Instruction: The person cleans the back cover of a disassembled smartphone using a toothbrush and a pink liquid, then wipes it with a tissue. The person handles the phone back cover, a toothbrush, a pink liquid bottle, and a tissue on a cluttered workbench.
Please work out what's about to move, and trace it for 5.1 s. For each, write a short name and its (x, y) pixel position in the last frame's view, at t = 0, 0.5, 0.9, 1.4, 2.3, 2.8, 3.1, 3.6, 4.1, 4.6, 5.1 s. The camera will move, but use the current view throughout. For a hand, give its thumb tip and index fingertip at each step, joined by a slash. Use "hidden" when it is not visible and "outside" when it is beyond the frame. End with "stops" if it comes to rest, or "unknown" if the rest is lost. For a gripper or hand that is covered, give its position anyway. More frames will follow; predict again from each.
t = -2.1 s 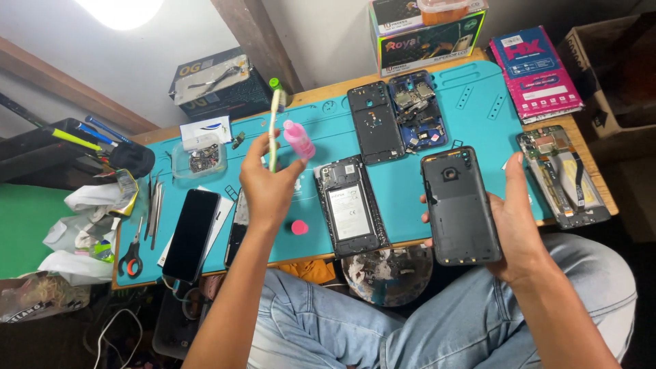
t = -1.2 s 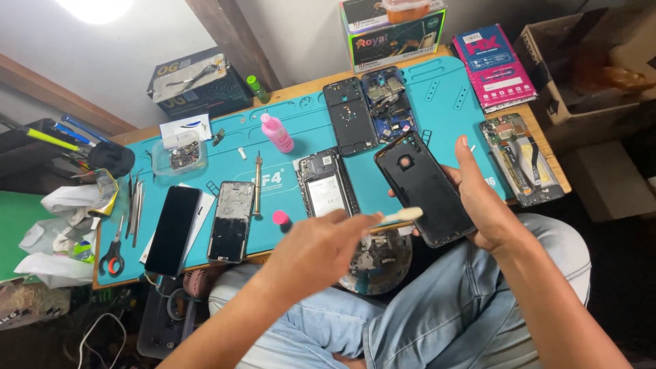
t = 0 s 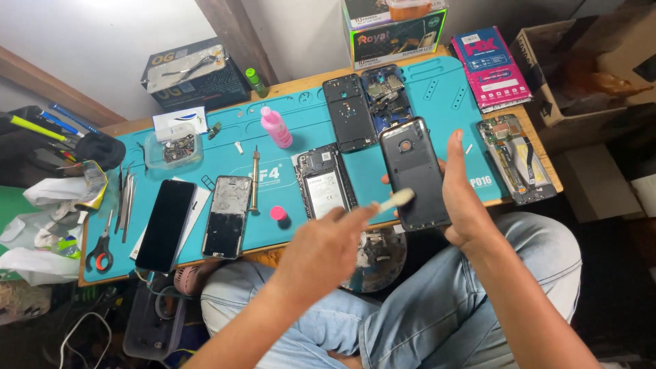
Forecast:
black phone back cover: (415, 175) (408, 170) (420, 161) (408, 168) (412, 179) (464, 167) (466, 163) (450, 182) (433, 166) (412, 178) (453, 155)
green and white toothbrush: (374, 210) (365, 205) (372, 216) (366, 199) (372, 172) (387, 223) (377, 221) (394, 237) (389, 228) (364, 167) (390, 225)
left hand: (356, 227)/(375, 209) (358, 228)/(362, 203) (360, 245)/(370, 214) (356, 222)/(365, 198) (360, 200)/(370, 171) (372, 247)/(385, 221) (358, 247)/(379, 218) (381, 261)/(395, 235) (377, 258)/(387, 223) (354, 196)/(364, 164) (379, 254)/(388, 224)
right hand: (458, 132)/(389, 161) (460, 141)/(386, 155) (486, 136)/(401, 134) (472, 144)/(397, 139) (475, 152)/(398, 147) (520, 195)/(449, 144) (523, 186)/(449, 140) (514, 191)/(418, 136) (439, 144)/(411, 141) (411, 164)/(415, 158) (453, 153)/(447, 124)

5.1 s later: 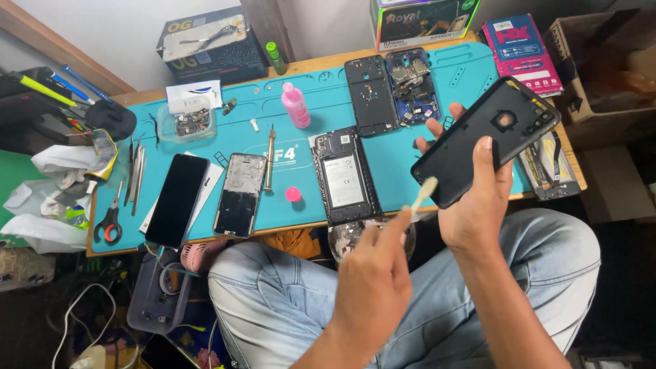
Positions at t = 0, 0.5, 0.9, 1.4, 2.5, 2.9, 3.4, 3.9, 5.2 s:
black phone back cover: (485, 142) (492, 157) (510, 153) (395, 194) (431, 149) (433, 150) stops
green and white toothbrush: (411, 211) (409, 212) (394, 196) (345, 140) (353, 119) (372, 128) (380, 131) (383, 137) (357, 157)
pink liquid bottle: (295, 106) (295, 106) (295, 106) (295, 106) (358, 133) (372, 136) (368, 130) (367, 126) (305, 104)
left hand: (398, 240)/(409, 209) (390, 238)/(410, 206) (389, 213)/(398, 186) (354, 154)/(363, 144) (356, 144)/(364, 121) (364, 143)/(377, 123) (359, 146)/(383, 125) (356, 148)/(385, 130) (346, 171)/(352, 142)
right hand: (486, 140)/(480, 110) (496, 147)/(503, 126) (514, 142)/(519, 116) (500, 147)/(411, 154) (465, 148)/(443, 125) (465, 150)/(445, 125) (464, 152)/(442, 127) (464, 154)/(442, 131) (462, 150)/(433, 132)

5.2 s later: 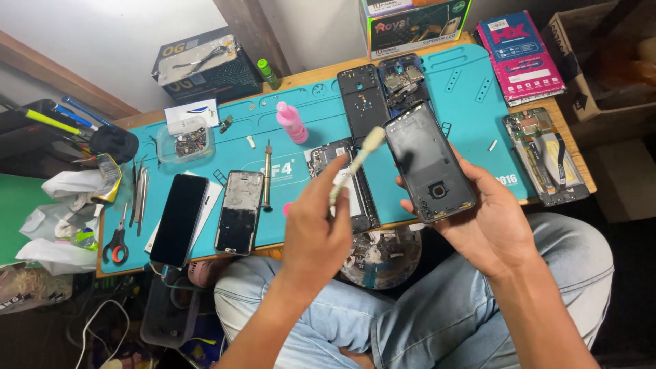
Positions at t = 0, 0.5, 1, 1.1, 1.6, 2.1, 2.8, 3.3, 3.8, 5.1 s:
black phone back cover: (430, 164) (441, 173) (445, 176) (444, 174) (436, 177) (435, 186) (444, 189) (441, 181) (441, 173) (547, 155)
green and white toothbrush: (348, 172) (388, 204) (393, 209) (388, 199) (377, 200) (349, 176) (370, 172) (392, 222) (400, 234) (396, 239)
left hand: (338, 187)/(343, 157) (368, 218)/(392, 200) (375, 225)/(398, 205) (372, 217)/(392, 194) (357, 218)/(381, 195) (333, 197)/(353, 174) (347, 199)/(371, 170) (374, 238)/(398, 221) (382, 254)/(407, 234) (385, 264)/(397, 236)
right hand: (456, 160)/(427, 141) (473, 170)/(442, 152) (479, 170)/(444, 152) (478, 169)/(445, 153) (473, 169)/(444, 151) (467, 173)/(433, 156) (473, 179)/(440, 170) (477, 177)/(439, 154) (477, 169)/(444, 148) (622, 163)/(528, 116)

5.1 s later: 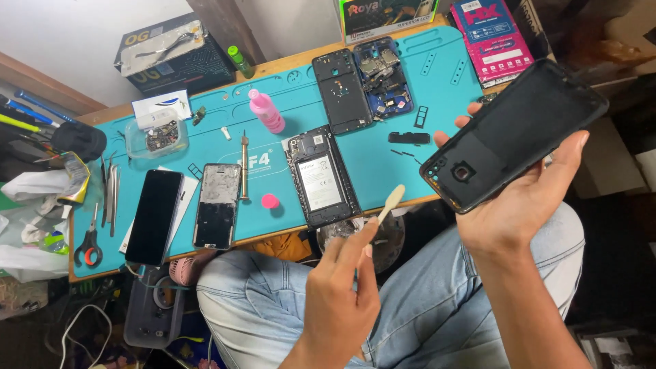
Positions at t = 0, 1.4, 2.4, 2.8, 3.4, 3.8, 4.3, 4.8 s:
black phone back cover: (515, 135) (483, 154) (406, 201) (422, 191) (411, 178) (383, 231) (387, 205) (388, 207)
green and white toothbrush: (373, 225) (396, 242) (388, 187) (335, 179) (322, 192) (324, 165) (335, 193) (360, 203)
left hand: (364, 251)/(374, 223) (379, 265)/(401, 242) (371, 212)/(396, 186) (327, 203)/(342, 177) (350, 206)/(352, 195) (333, 186)/(350, 180) (327, 217)/(338, 188) (346, 232)/(363, 200)
right hand: (584, 139)/(497, 97) (541, 156)/(482, 116) (426, 160)/(388, 166) (452, 153)/(403, 162) (484, 154)/(458, 153) (410, 191)/(360, 207) (405, 185)/(369, 186) (408, 188)/(373, 195)

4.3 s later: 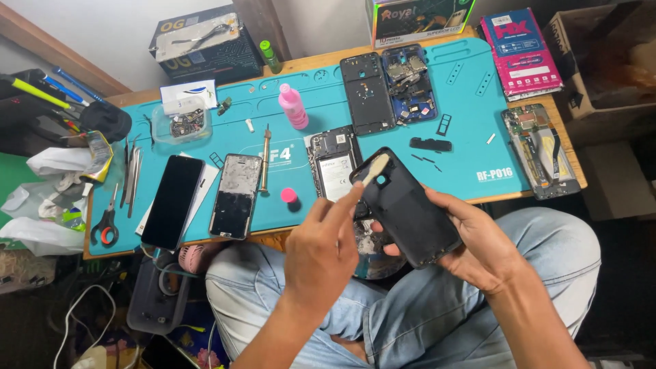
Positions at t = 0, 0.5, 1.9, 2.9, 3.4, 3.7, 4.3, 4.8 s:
black phone back cover: (406, 207) (406, 209) (437, 202) (387, 202) (399, 210) (394, 205) (392, 207) (439, 201)
green and white toothbrush: (356, 191) (381, 202) (191, 159) (135, 205) stops
left hand: (346, 214)/(360, 187) (364, 230)/(384, 199) (191, 174)/(193, 160) (350, 234)/(360, 229) (380, 242)/(387, 232) (374, 241)/(380, 228) (375, 245)/(372, 228) (377, 237)/(387, 260)
right hand: (426, 189)/(388, 188) (428, 192)/(391, 197) (471, 182)/(419, 183) (418, 198)/(380, 195) (437, 210)/(434, 173) (446, 203)/(457, 209) (439, 172)/(427, 156) (445, 200)/(442, 163)

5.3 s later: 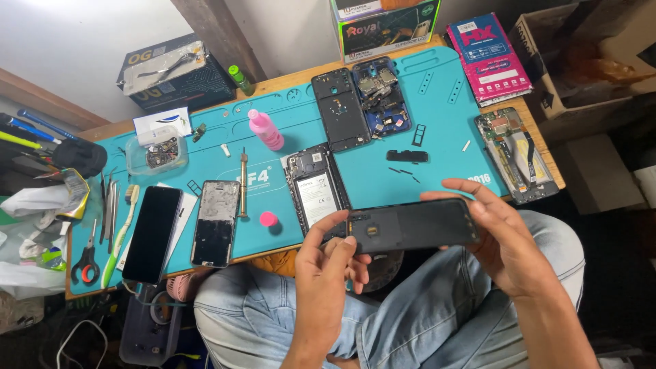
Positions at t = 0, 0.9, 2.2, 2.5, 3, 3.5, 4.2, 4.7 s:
black phone back cover: (412, 225) (367, 284) (491, 208) (577, 206) (601, 226) (520, 217) (347, 258) (396, 239)
white tissue: hidden hidden hidden hidden hidden (381, 266) (297, 293) (320, 259)
left hand: (351, 241)/(350, 216) (306, 243)/(321, 239) (257, 260)/(266, 264) (338, 253)/(340, 267) (415, 249)/(414, 229) (362, 289)/(346, 266) (286, 279)/(283, 285) (336, 282)/(318, 261)
right hand: (470, 201)/(444, 185) (382, 282)/(365, 239) (493, 197)/(504, 185) (586, 201)/(593, 206) (611, 221)/(621, 221) (526, 221)/(606, 174) (339, 277)/(338, 274) (391, 247)/(390, 238)

